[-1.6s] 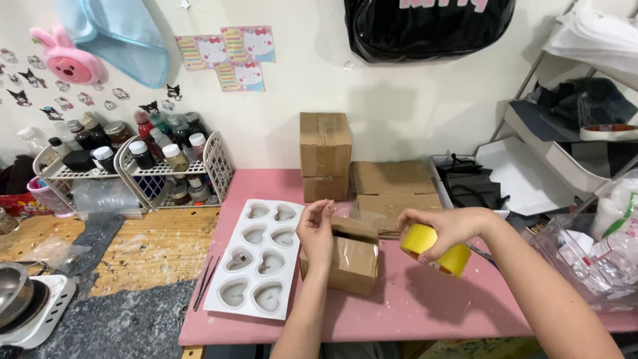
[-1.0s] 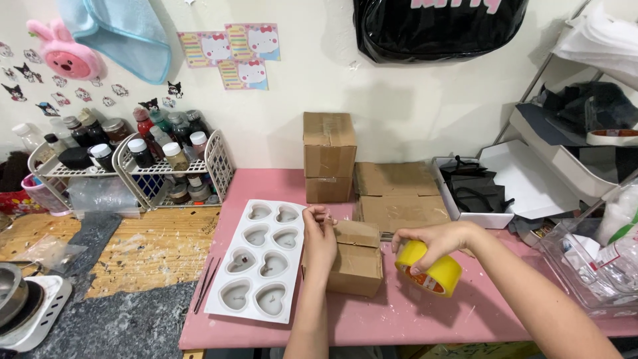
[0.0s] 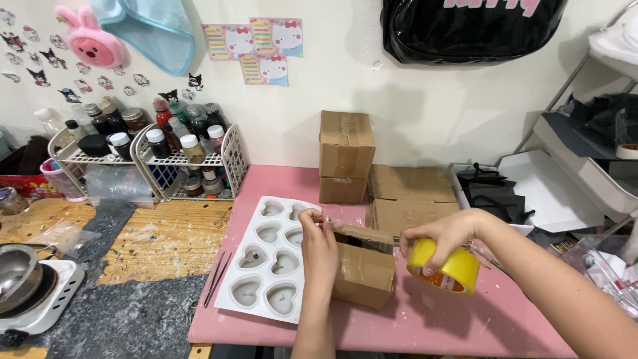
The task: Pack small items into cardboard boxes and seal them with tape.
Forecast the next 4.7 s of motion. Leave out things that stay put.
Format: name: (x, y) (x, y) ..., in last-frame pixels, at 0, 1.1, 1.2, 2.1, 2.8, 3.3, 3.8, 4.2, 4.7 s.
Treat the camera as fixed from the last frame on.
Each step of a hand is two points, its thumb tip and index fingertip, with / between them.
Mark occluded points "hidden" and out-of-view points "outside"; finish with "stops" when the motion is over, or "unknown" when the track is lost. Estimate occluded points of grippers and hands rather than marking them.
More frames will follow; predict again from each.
yellow tape roll: (444, 266) (412, 278) (411, 280) (389, 249) (385, 247) (387, 249) (400, 246) (397, 247) (413, 236)
small brown cardboard box: (363, 269) (342, 265) (342, 264) (342, 261) (343, 260) (349, 262) (360, 262) (361, 260) (374, 263)
left hand: (324, 220)/(317, 216) (300, 214)/(290, 212) (301, 215)/(292, 213) (287, 228)/(288, 224) (312, 234)/(307, 223) (344, 234)/(330, 211) (348, 237)/(330, 212) (349, 234)/(331, 208) (371, 239)/(366, 218)
right hand: (430, 274)/(406, 257) (389, 279)/(357, 226) (383, 277)/(359, 222) (358, 236)/(364, 239) (359, 237)/(362, 245) (348, 239)/(358, 247) (369, 224)/(388, 215) (398, 261)/(407, 222) (433, 240)/(420, 207)

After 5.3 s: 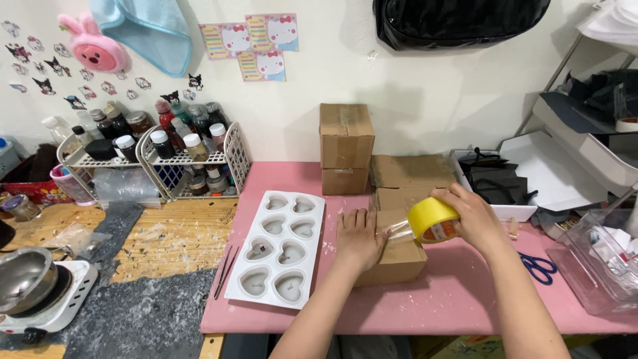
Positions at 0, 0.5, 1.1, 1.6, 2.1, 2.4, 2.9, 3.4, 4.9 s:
yellow tape roll: (435, 220) (433, 215) (436, 211) (436, 211) (436, 211) (436, 211) (436, 211) (516, 260) (533, 259)
blue-handled scissors: (528, 262) (528, 262) (516, 254) (520, 284) (446, 278) (425, 254) (425, 244) (506, 259) (458, 258)
left hand: (386, 231)/(371, 210) (386, 229)/(373, 210) (389, 229)/(378, 206) (386, 228)/(374, 207) (388, 226)/(374, 205) (389, 226)/(375, 206) (390, 228)/(374, 206) (415, 256)/(410, 223) (361, 231)/(350, 241)
right hand: (456, 220)/(435, 194) (452, 212)/(430, 184) (539, 265)/(538, 264) (531, 301)/(542, 298) (450, 292)/(460, 316) (426, 264)/(441, 289) (423, 253)/(437, 277) (496, 272)/(492, 279) (396, 249)/(398, 222)

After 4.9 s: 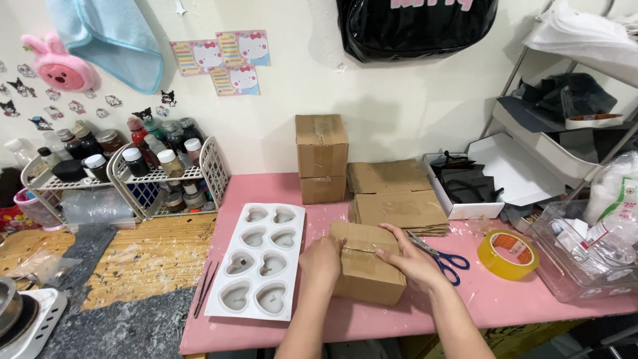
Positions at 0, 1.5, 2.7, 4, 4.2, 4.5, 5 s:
small brown cardboard box: (366, 262) (359, 271) (269, 172) (276, 180) stops
blue-handled scissors: (437, 255) (437, 255) (437, 255) (437, 255) (437, 255) (437, 255) (436, 272)
left hand: (343, 238)/(333, 249) (334, 234)/(335, 235) (252, 178)/(252, 175) (262, 203)/(252, 206) (276, 189)/(247, 172) (355, 214)/(353, 211) (380, 247)/(378, 225)
right hand: (377, 253)/(378, 227) (375, 316)/(387, 248) (266, 194)/(263, 168) (330, 196)/(347, 180) (335, 182)/(356, 163) (369, 203)/(370, 188) (441, 292)/(446, 275)

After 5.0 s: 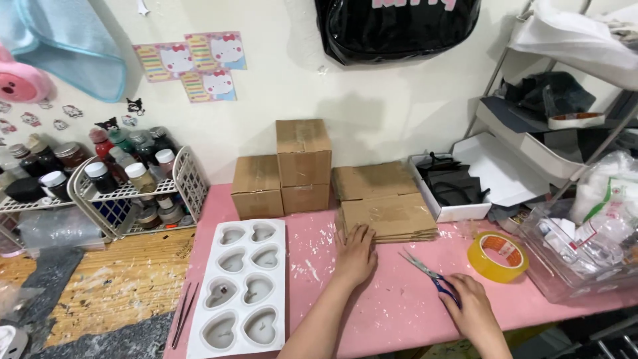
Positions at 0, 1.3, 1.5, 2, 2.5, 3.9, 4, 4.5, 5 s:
blue-handled scissors: (435, 277) (447, 233) (451, 241) stops
foldable cardboard box with flaps: (382, 197) (382, 197) (382, 197) (380, 190) (397, 183) (378, 214) (377, 201) (368, 217) (374, 207)
left hand: (374, 253)/(372, 230) (363, 246)/(355, 220) (358, 238)/(355, 221) (361, 231)/(358, 221) (334, 212)/(324, 203) (288, 217)/(296, 200) (288, 211)/(302, 207) (280, 211)/(283, 197) (289, 215)/(282, 188)
right hand: (440, 297)/(444, 278) (437, 247)/(442, 245) (395, 225)/(385, 235) (393, 225)/(382, 226) (408, 205)/(409, 203) (419, 234)/(418, 224) (409, 236)/(409, 221) (414, 236)/(411, 226) (408, 218)/(417, 200)

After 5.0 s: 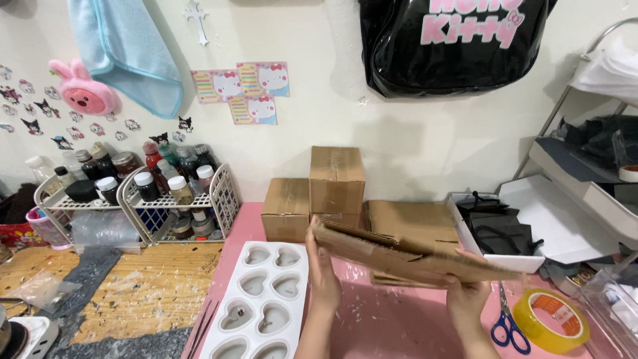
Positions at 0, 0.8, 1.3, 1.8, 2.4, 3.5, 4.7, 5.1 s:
foldable cardboard box with flaps: (409, 255) (400, 259) (368, 287) (401, 304) (401, 309) (398, 307) (408, 318) (412, 317)
left hand: (317, 252)/(314, 222) (322, 248)/(325, 232) (304, 266)/(314, 259) (306, 271)/(320, 272) (337, 243)/(347, 241) (342, 252)/(358, 258) (346, 253)/(358, 258) outside
right hand: (447, 273)/(459, 254) (471, 275)/(460, 240) (432, 338)/(418, 309) (440, 271)/(452, 269) (475, 298)/(444, 267) (454, 321)/(467, 309) outside outside

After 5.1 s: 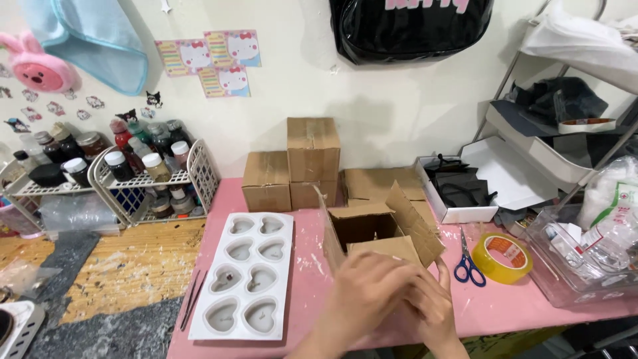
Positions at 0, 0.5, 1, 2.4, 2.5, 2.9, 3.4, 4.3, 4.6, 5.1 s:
foldable cardboard box with flaps: (382, 244) (380, 258) (370, 249) (376, 258) (369, 265) (370, 273) (376, 272) (370, 278) stops
left hand: (399, 288)/(402, 274) (393, 245)/(378, 250) (382, 233)/(364, 233) (367, 308)/(327, 257) (366, 307)/(330, 263) (362, 294)/(321, 250) (357, 292)/(356, 245) (379, 305)/(364, 250) (382, 308)/(370, 262) (371, 260)/(367, 260)
right hand: (397, 294)/(401, 291) (397, 303)/(400, 306) (375, 354)/(382, 357) (405, 282)/(408, 257) (403, 284)/(408, 258) (403, 280)/(400, 273) (402, 282)/(403, 273) (386, 308)/(385, 266) (385, 248)/(390, 236) (359, 235)/(369, 231)

